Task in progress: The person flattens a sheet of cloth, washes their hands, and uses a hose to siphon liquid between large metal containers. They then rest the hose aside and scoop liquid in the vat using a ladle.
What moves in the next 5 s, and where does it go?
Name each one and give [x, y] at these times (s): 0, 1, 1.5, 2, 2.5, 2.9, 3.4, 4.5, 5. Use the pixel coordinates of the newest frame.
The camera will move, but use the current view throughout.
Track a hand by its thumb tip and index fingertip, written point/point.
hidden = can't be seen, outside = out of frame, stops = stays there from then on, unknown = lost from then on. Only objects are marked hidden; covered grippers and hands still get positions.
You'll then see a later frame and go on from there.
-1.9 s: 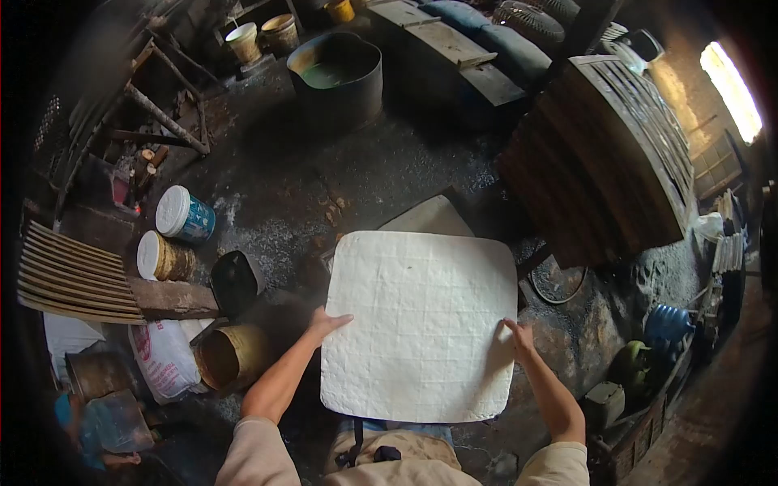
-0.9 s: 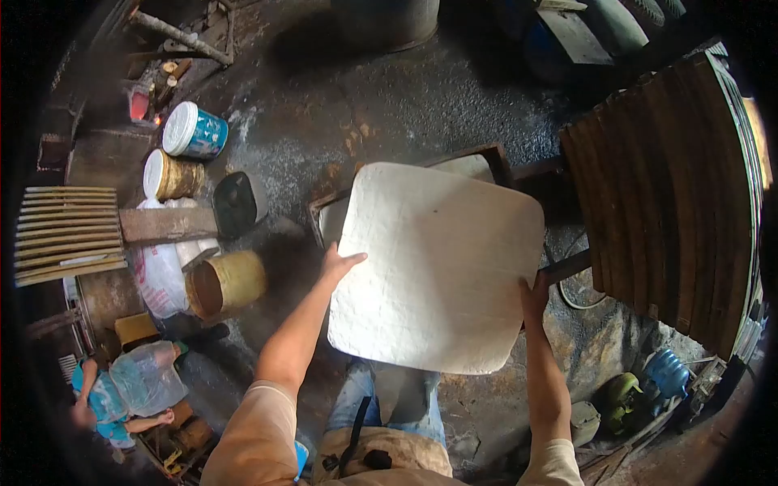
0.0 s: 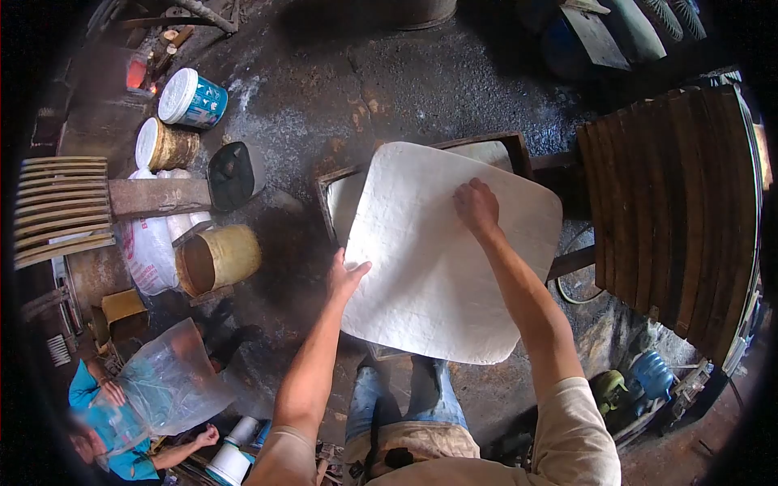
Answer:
left hand: [368, 265]/[340, 248] [361, 275]/[337, 259] [353, 368]/[342, 355] [331, 473]/[326, 463] outside outside [215, 459]/[217, 457] [124, 398]/[126, 397] [96, 371]/[96, 370]
right hand: [458, 198]/[459, 194] [457, 199]/[460, 198] [484, 241]/[484, 241] [444, 400]/[447, 398] [318, 417]/[322, 413] [219, 441]/[220, 438] [173, 399]/[174, 398] [97, 362]/[98, 361] [74, 332]/[75, 331]

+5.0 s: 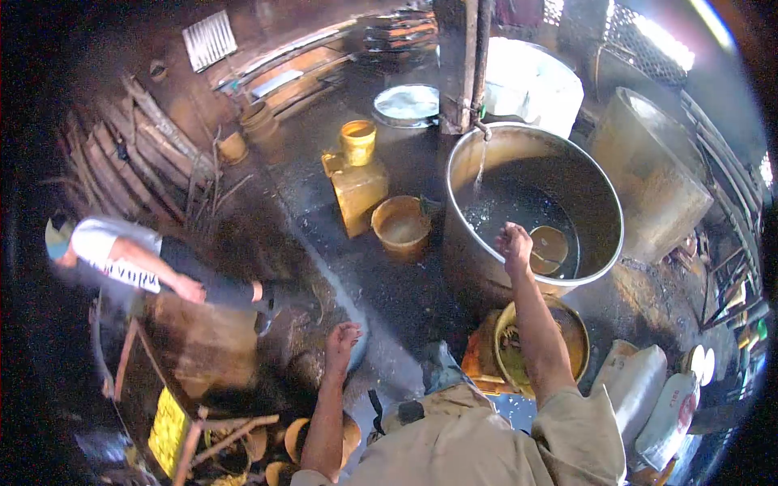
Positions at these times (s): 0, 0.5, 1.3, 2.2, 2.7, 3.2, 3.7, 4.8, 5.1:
white siphon hose: hidden hidden hidden hidden [489, 60] [489, 60] [489, 60] [501, 58] [501, 29]
left hand: [353, 330]/[354, 325] [419, 166]/[419, 169] [403, 128]/[411, 132] [252, 124]/[254, 125] [295, 75]/[297, 77] [340, 65]/[342, 67] [391, 40]/[394, 43] [465, 35]/[467, 38] [482, 33]/[482, 41]
right hand: [510, 223]/[506, 223] [489, 155]/[486, 156] [481, 136]/[473, 137] [326, 99]/[326, 100] [346, 92]/[346, 93] [365, 88]/[366, 89] [405, 57]/[409, 59] [492, 40]/[493, 42] [490, 11]/[495, 13]

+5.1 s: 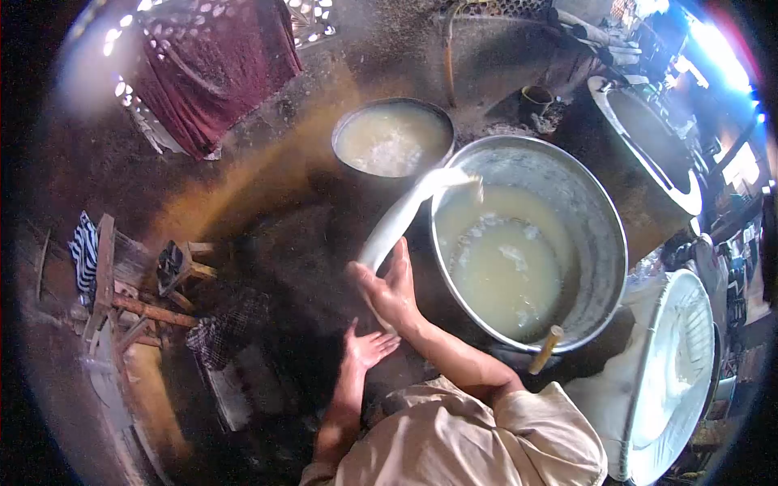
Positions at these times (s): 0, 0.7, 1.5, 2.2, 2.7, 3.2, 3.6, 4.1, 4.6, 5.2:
white siphon hose: [384, 238] [375, 162] [374, 104] hidden hidden [412, 91] [353, 146] [357, 144] [393, 169] [432, 370]
left hand: [356, 319]/[382, 332] [174, 73]/[178, 71] [367, 64]/[360, 66] [371, 128]/[374, 123] [378, 119]/[378, 122] [343, 74]/[342, 75] [276, 83]/[277, 82] [211, 79]/[213, 83] [212, 41]/[216, 45] [349, 186]/[348, 191]
right hand: [355, 266]/[378, 240] [405, 143]/[408, 138] [409, 133]/[417, 137] [400, 144]/[408, 147] [399, 153]/[406, 156] [413, 129]/[417, 130] [423, 108]/[441, 101] [427, 78]/[441, 77] [582, 93]/[601, 106] [534, 256]/[547, 255]

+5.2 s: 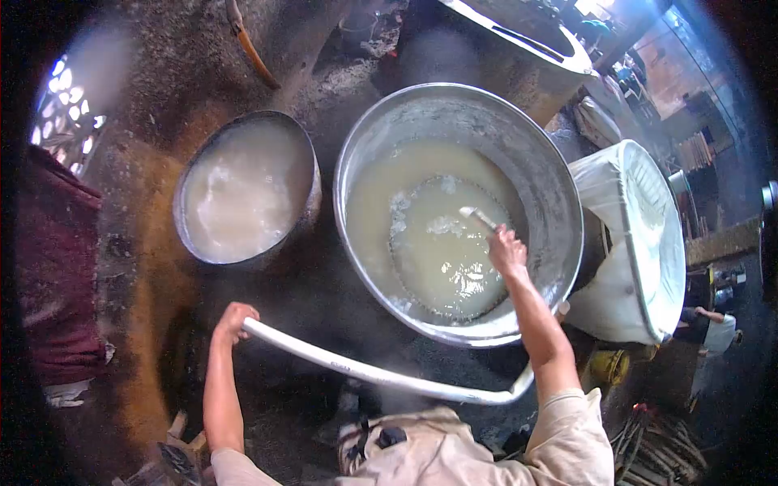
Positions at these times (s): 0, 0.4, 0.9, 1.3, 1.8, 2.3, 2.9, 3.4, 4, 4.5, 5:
white siphon hose: [468, 395] [450, 389] [455, 372] [452, 368] [445, 354] [444, 352] [429, 355] [109, 239] [207, 196] [199, 204] [192, 213]
left hand: [252, 314]/[256, 320] [344, 332]/[347, 332] [377, 352]/[381, 351] [377, 357]/[381, 355] [366, 342]/[371, 342] [368, 341]/[372, 342] [126, 325]/[135, 322] unknown
right hand: [492, 238]/[503, 226] [452, 269]/[459, 267] [449, 259]/[452, 263] [446, 260]/[449, 264] [447, 256]/[448, 258] [448, 255]/[450, 260] [412, 117]/[399, 101] [284, 151]/[281, 136] [313, 193]/[306, 179] stops

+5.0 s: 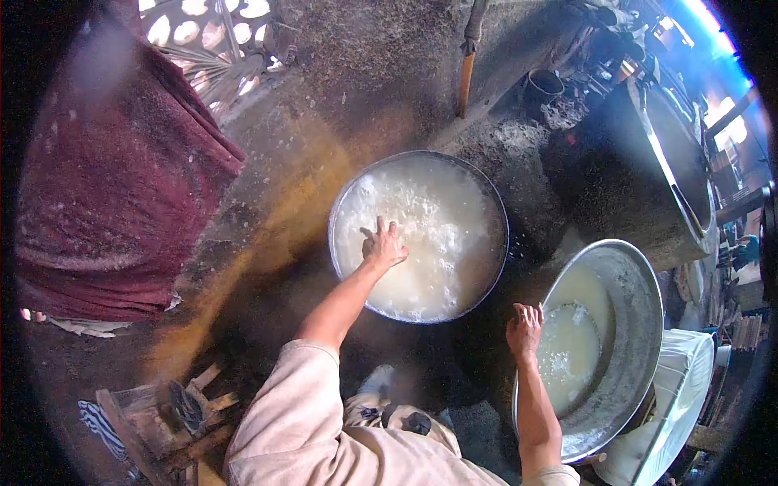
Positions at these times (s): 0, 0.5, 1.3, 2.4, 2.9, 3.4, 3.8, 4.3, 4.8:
white siphon hose: [384, 268] [376, 282] [419, 397] outside outside [499, 448] [504, 458] [511, 461] [516, 458]
left hand: [398, 246]/[390, 226] [381, 246]/[375, 246] outside outside [414, 373]/[411, 379] [450, 399]/[453, 400] [457, 412]/[460, 412] [461, 415]/[464, 413] [457, 408]/[459, 405]
right hand: [514, 321]/[518, 306] [516, 320]/[519, 307] [457, 210]/[471, 191] outside [605, 403]/[611, 398] [545, 388]/[546, 385] [551, 383]/[550, 386] stops

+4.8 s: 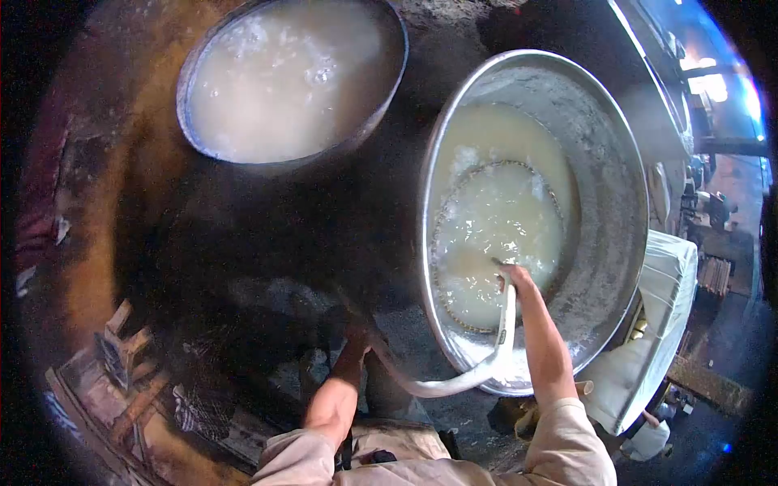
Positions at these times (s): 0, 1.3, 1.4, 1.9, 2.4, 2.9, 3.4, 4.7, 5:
white siphon hose: [459, 384] [454, 304] [453, 301] [481, 303] stops
left hand: [364, 306]/[370, 302] [486, 352]/[496, 312] [476, 336]/[496, 298] [467, 315]/[493, 284] stops
right hand: [503, 268]/[501, 271] [505, 242]/[500, 244] [513, 241]/[504, 244] [546, 338]/[550, 325] [522, 369]/[533, 358] [524, 368]/[531, 360] [525, 368]/[529, 362] stops

